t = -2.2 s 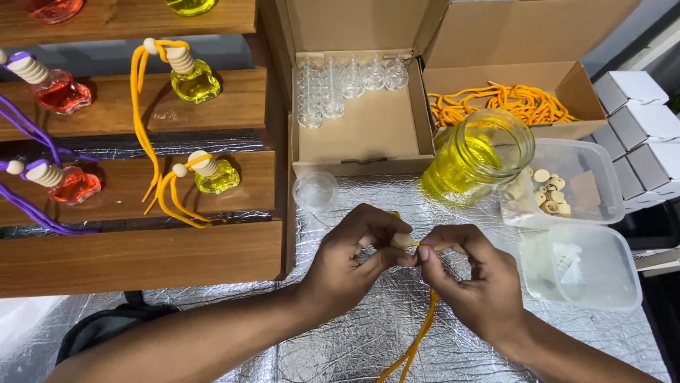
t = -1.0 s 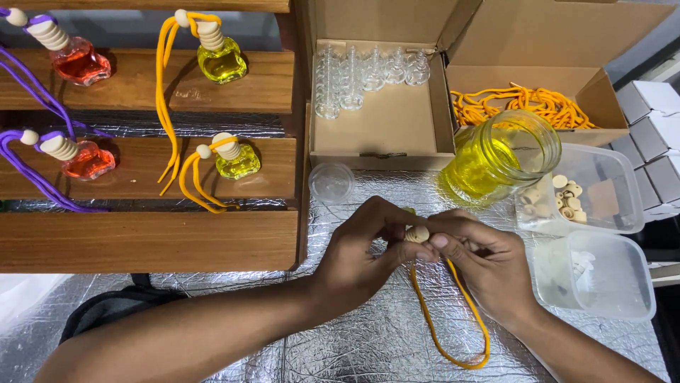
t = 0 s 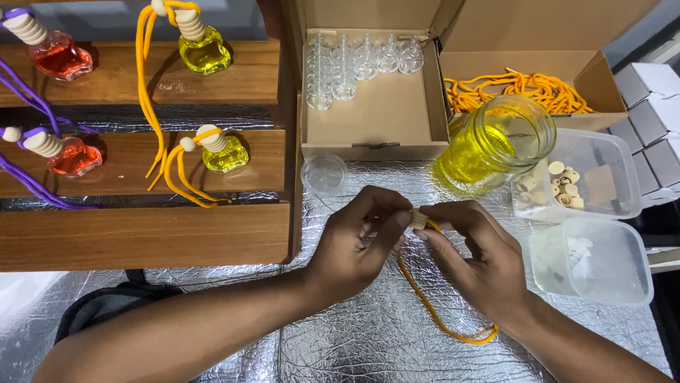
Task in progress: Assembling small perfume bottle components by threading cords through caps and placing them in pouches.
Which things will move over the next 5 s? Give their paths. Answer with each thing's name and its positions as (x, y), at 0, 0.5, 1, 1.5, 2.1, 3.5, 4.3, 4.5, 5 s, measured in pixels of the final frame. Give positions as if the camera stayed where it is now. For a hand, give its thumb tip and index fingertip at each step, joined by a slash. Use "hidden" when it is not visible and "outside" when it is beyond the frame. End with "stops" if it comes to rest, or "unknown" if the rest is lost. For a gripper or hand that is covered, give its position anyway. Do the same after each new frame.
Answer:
small wooden bottle cap: (418, 219) (426, 223) (432, 217) (427, 223) (431, 217) (455, 208) (428, 231) (430, 226) (437, 223)
orange cord: (457, 336) (463, 332) (454, 285) (449, 284) (475, 245) (464, 246) (460, 243) (463, 240) (447, 253)
left hand: (404, 220)/(408, 209) (406, 224)/(405, 220) (386, 210)/(393, 209) (407, 223)/(416, 212) (402, 218)/(410, 202) (417, 243)/(438, 204) (416, 234)/(413, 230) (414, 229)/(417, 227) (408, 232)/(412, 238)
right hand: (421, 239)/(429, 213) (430, 236)/(435, 212) (442, 232)/(444, 205) (430, 235)/(435, 210) (437, 234)/(437, 204) (456, 210)/(455, 196) (423, 244)/(435, 220) (430, 232)/(433, 217) (440, 222)/(439, 209)

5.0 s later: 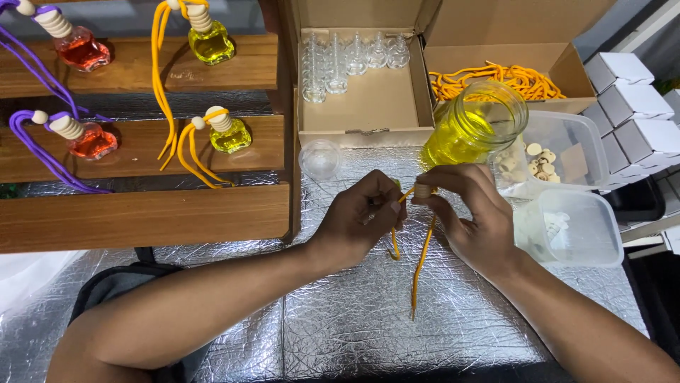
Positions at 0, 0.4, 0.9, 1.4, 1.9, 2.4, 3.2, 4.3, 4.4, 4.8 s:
small wooden bottle cap: (422, 191) (422, 191) (417, 192) (419, 190) (416, 189) (424, 185) (413, 203) (405, 198) stops
orange cord: (432, 218) (427, 224) (430, 232) (430, 224) (429, 228) (439, 229) (434, 239) (403, 227) stops
left hand: (397, 202)/(401, 207) (392, 203)/(397, 205) (397, 195)/(407, 181) (400, 193)/(410, 182) (399, 189)/(406, 182) (393, 193)/(412, 177) (388, 181)/(417, 166) (397, 188)/(419, 162) stops
right hand: (425, 191)/(423, 177) (420, 195)/(424, 181) (417, 199)/(421, 180) (418, 198)/(421, 181) (413, 197)/(416, 177) (421, 191)/(426, 172) (407, 211)/(412, 188) (403, 213)/(406, 187) stops

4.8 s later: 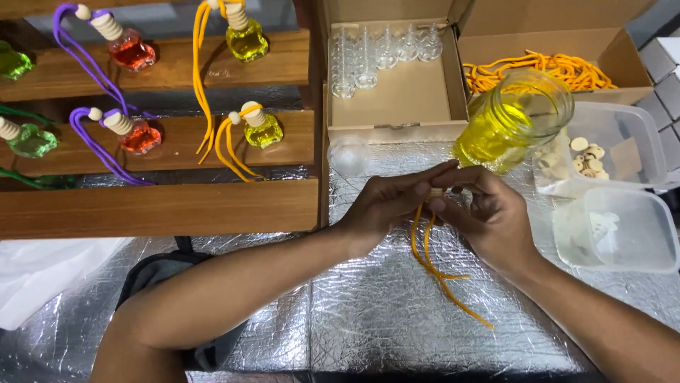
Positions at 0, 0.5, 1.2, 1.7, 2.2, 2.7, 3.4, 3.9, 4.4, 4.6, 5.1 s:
orange cord: (431, 220) (431, 217) (446, 215) (445, 214) (441, 217) (433, 217) (442, 219) (438, 219) (446, 227) (455, 226) (452, 221)
left hand: (427, 183)/(452, 161) (428, 187)/(449, 162) (425, 180)/(448, 152) (432, 181)/(455, 167) (431, 181)/(455, 160) (424, 180)/(452, 162) (432, 184)/(453, 156) (427, 184)/(450, 159) (434, 192)/(458, 163) (447, 195)/(470, 157) (433, 186)/(445, 148)
right hand: (432, 209)/(435, 183) (435, 206)/(446, 186) (439, 198)/(451, 179) (440, 201)/(448, 186) (438, 206)/(445, 185) (438, 196)/(447, 179) (447, 188)/(447, 175) (445, 195)/(447, 176) (450, 199)/(452, 186) (451, 199)/(454, 185) (449, 185)/(450, 170)

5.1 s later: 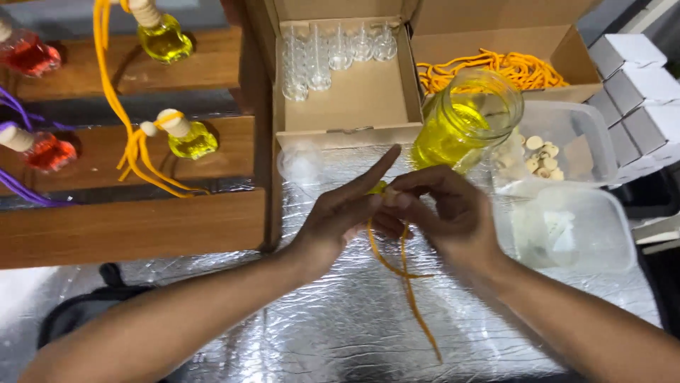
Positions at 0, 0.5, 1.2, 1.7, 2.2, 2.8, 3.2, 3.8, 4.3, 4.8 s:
small wooden bottle cap: (391, 197) (396, 197) (437, 255) (654, 140) (667, 94) (494, 292) (407, 247) (381, 232) (385, 232) (408, 217)
orange cord: (404, 232) (413, 235) (462, 296) outside (631, 126) (462, 307) (386, 262) (360, 259) (363, 246) (393, 228)
left hand: (380, 196)/(394, 154) (382, 203)/(386, 192) (399, 257)/(408, 249) (466, 152)/(418, 153) unknown
right hand: (401, 193)/(401, 177) (404, 201)/(408, 185) (446, 278)/(418, 260) unknown

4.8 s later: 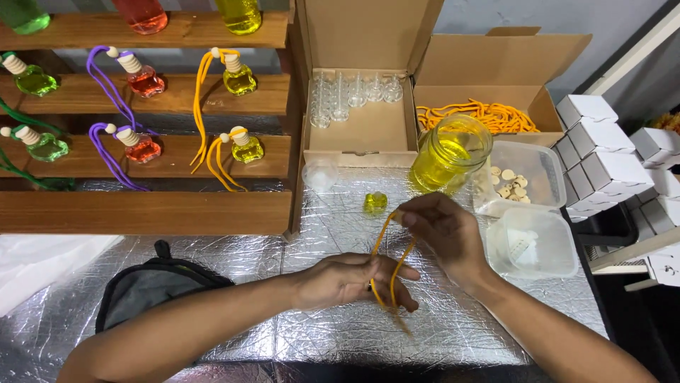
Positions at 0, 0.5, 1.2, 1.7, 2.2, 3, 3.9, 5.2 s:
small wooden bottle cap: (399, 217) (389, 223) (384, 227) (385, 225) (389, 224) (400, 210) (394, 214) (381, 226)
orange cord: (387, 222) (373, 228) (377, 231) (376, 229) (376, 225) (392, 218) (388, 223) (371, 231)
left hand: (380, 260)/(418, 278) (349, 206)/(387, 220) (373, 236)/(378, 222) (369, 234)/(379, 221) (365, 219)/(387, 215) (385, 303)/(392, 312) (387, 319)/(388, 327) (359, 222)/(359, 221)
right hand: (401, 218)/(399, 206) (394, 223)/(391, 211) (391, 230)/(390, 220) (390, 229)/(392, 223) (393, 225)/(394, 218) (406, 210)/(408, 205) (402, 215)/(407, 215) (384, 227)/(383, 223)

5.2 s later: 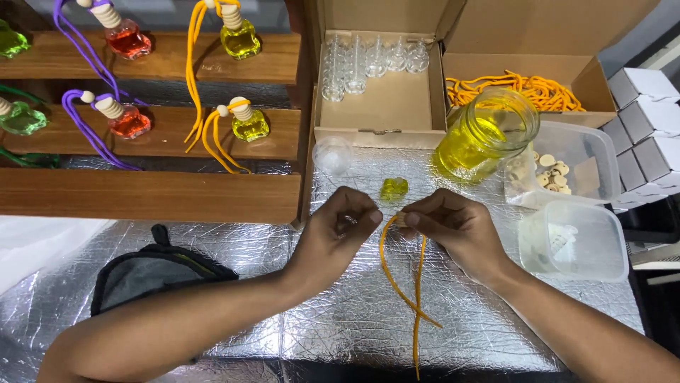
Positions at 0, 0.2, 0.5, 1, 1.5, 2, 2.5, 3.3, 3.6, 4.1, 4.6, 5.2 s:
small wooden bottle cap: (402, 219) (400, 219) (400, 219) (402, 215) (400, 220) (405, 215) (412, 207) (415, 205) (415, 205) (405, 217) stops
orange cord: (390, 223) (390, 221) (390, 221) (392, 220) (387, 223) (395, 221) (404, 217) (406, 213) (408, 215) (393, 221) stops
left hand: (377, 215)/(377, 213) (387, 226)/(388, 211) (389, 228)/(395, 213) (388, 226)/(397, 210) (379, 215)/(400, 214) (401, 259)/(419, 279) (411, 289)/(423, 279) (414, 331)/(416, 325) (416, 337)/(419, 327) (387, 238)/(391, 222) (387, 234)/(398, 216) (381, 233)/(392, 215)
right hand: (405, 220)/(403, 215) (406, 220)/(403, 213) (408, 220)/(406, 211) (411, 216)/(408, 207) (409, 222)/(408, 213) (414, 219)/(413, 210) (419, 212)/(415, 202) (425, 208)/(428, 203) (424, 209)/(427, 200) (413, 217)/(410, 204) (411, 218)/(404, 206) (409, 219)/(402, 206)

